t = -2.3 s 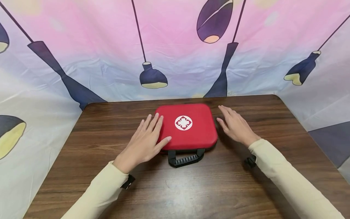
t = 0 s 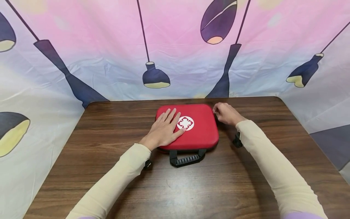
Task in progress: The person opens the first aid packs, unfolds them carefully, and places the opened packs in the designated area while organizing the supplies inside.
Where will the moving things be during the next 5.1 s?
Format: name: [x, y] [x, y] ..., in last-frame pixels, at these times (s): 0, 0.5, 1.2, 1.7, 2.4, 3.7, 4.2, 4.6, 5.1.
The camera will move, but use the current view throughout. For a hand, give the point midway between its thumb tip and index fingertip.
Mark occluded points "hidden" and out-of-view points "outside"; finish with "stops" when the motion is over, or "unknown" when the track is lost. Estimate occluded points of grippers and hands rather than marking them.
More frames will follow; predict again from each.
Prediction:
red first aid case: [186, 128] [186, 128] [186, 128] [186, 128] [186, 128] [178, 130] stops
right hand: [211, 113] [214, 118] [218, 130] [220, 145] [209, 154] [212, 128] [205, 118] [200, 113] [200, 114]

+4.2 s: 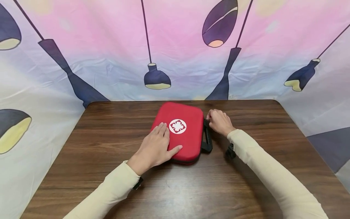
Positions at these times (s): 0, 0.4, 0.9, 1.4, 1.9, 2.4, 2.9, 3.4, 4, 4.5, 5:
right hand: [205, 119] [200, 114] [200, 115] [202, 122] [206, 132] [208, 144] [206, 154] [200, 161] [201, 161] [208, 151] [210, 136]

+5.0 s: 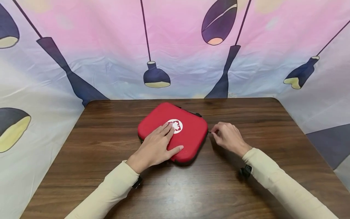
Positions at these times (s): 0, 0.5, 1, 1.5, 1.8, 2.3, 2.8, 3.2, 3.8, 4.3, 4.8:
left hand: [173, 138] [173, 138] [174, 136] [175, 137] [174, 137] [174, 137] [175, 137] [175, 137] [174, 138] [176, 141] [183, 143]
right hand: [209, 134] [203, 120] [202, 118] [205, 125] [207, 132] [208, 141] [206, 151] [205, 151] [210, 136] [205, 122] [200, 115]

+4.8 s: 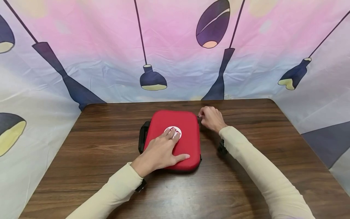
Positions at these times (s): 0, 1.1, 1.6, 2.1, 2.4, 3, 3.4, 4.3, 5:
red first aid case: [172, 139] [174, 136] [174, 137] [174, 137] [174, 137] [176, 133] [178, 133] [187, 136] [194, 134]
left hand: [179, 145] [178, 141] [150, 147] [148, 159] [149, 156] [154, 147] [167, 140] [194, 135] [145, 131]
right hand: [197, 116] [199, 120] [199, 121] [190, 134] [191, 135] [194, 138] [188, 136] [196, 125] [219, 121]

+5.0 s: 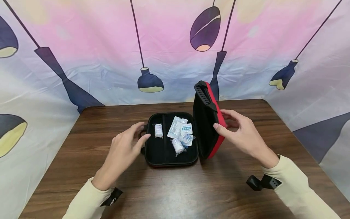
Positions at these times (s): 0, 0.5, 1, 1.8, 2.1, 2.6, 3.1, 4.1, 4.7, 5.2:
red first aid case: [189, 131] [192, 132] [195, 135] [198, 138] stops
tape roll in clear blue wrapper: [186, 138] [186, 138] [186, 138] [186, 138] [186, 138] [186, 138] [186, 138] [187, 136] [200, 127] [215, 125]
left hand: [143, 130] [137, 145] [143, 147] stops
right hand: [213, 119] [228, 121] [244, 127] [249, 147] [248, 147] [221, 129] [192, 131] [182, 137] [198, 126] [214, 124]

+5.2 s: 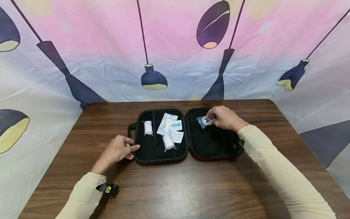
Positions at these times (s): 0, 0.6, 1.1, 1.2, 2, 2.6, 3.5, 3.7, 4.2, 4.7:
tape roll in clear blue wrapper: [205, 121] [219, 118] [222, 117] [221, 118] [218, 119] [214, 120] stops
right hand: [203, 121] [218, 117] [222, 116] [221, 116] [216, 118] [214, 118] [205, 118] [198, 121] [178, 130] [167, 138]

